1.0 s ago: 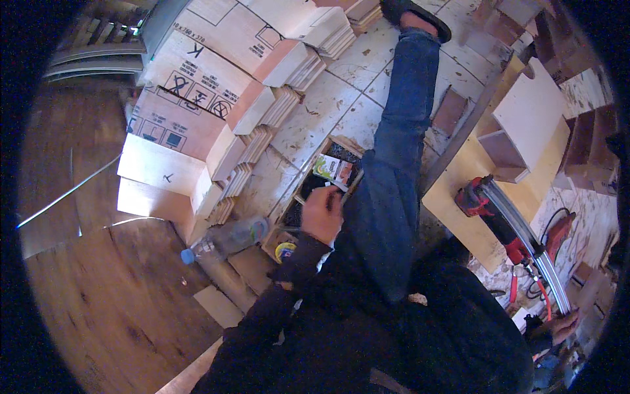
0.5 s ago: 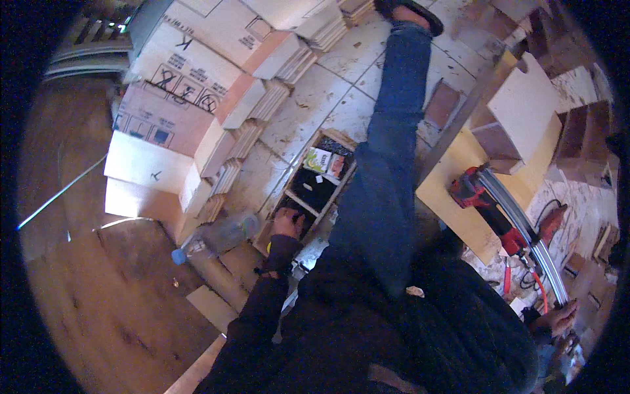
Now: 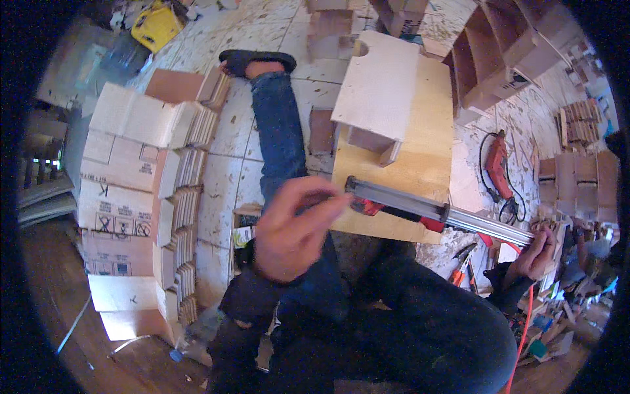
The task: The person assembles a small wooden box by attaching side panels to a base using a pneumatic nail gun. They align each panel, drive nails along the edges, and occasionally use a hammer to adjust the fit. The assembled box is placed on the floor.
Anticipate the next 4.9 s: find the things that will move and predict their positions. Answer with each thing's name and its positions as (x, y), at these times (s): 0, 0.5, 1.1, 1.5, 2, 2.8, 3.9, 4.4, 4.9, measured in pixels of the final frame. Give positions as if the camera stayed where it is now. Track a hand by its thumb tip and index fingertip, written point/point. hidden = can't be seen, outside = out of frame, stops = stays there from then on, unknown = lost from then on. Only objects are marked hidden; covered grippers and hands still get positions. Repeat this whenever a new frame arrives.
red pneumatic nail gun: (404, 205) (397, 214) (387, 210) (399, 214) (388, 197) (376, 205) (390, 196) (380, 226) (370, 276)
orange air hose: (527, 320) (527, 320) (527, 320) (518, 301) (487, 324) (502, 374) (561, 316) hidden outside
left hand: (329, 218)/(333, 204) (374, 206)/(381, 200) (425, 250)/(406, 229) (443, 243)/(431, 217) (445, 227)/(433, 211) (441, 230)/(431, 215) (466, 212)/(448, 202) (487, 300)/(457, 289) (438, 343)/(414, 338)
right hand: (543, 236)/(543, 226) (536, 241)/(537, 231) (533, 238)/(532, 228) (491, 222)/(489, 215) (478, 226)/(474, 214) (464, 227)/(461, 213) (518, 227)/(528, 210) (545, 332)/(545, 305) (494, 331)/(502, 316)

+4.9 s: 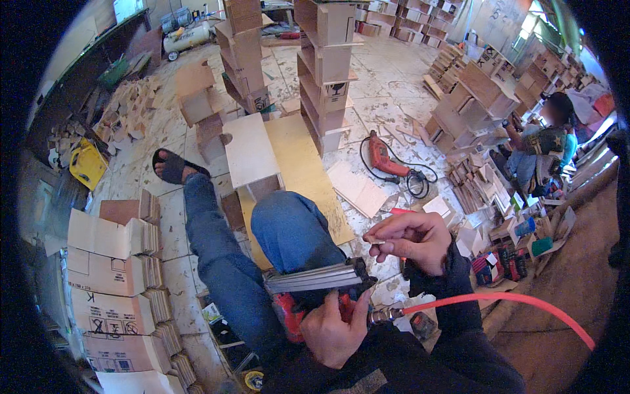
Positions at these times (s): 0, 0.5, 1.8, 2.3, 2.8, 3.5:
red pneumatic nail gun: (315, 295) (310, 300) (325, 316) stops
orange air hose: (507, 296) (504, 249) (493, 257) stops
small silver nail strip: (376, 241) (369, 240) (375, 217) (351, 251) (360, 264) (341, 273)
left hand: (367, 294)/(344, 302) (369, 279)/(348, 251) (201, 332)/(197, 330) (345, 268)/(342, 255) (361, 298)/(353, 264) (336, 294)/(334, 264)
right hand: (386, 248)/(377, 233) (378, 242)/(374, 222) (382, 211)/(378, 211) (360, 256)/(348, 249) (366, 260)/(354, 248) (350, 267)/(343, 262)

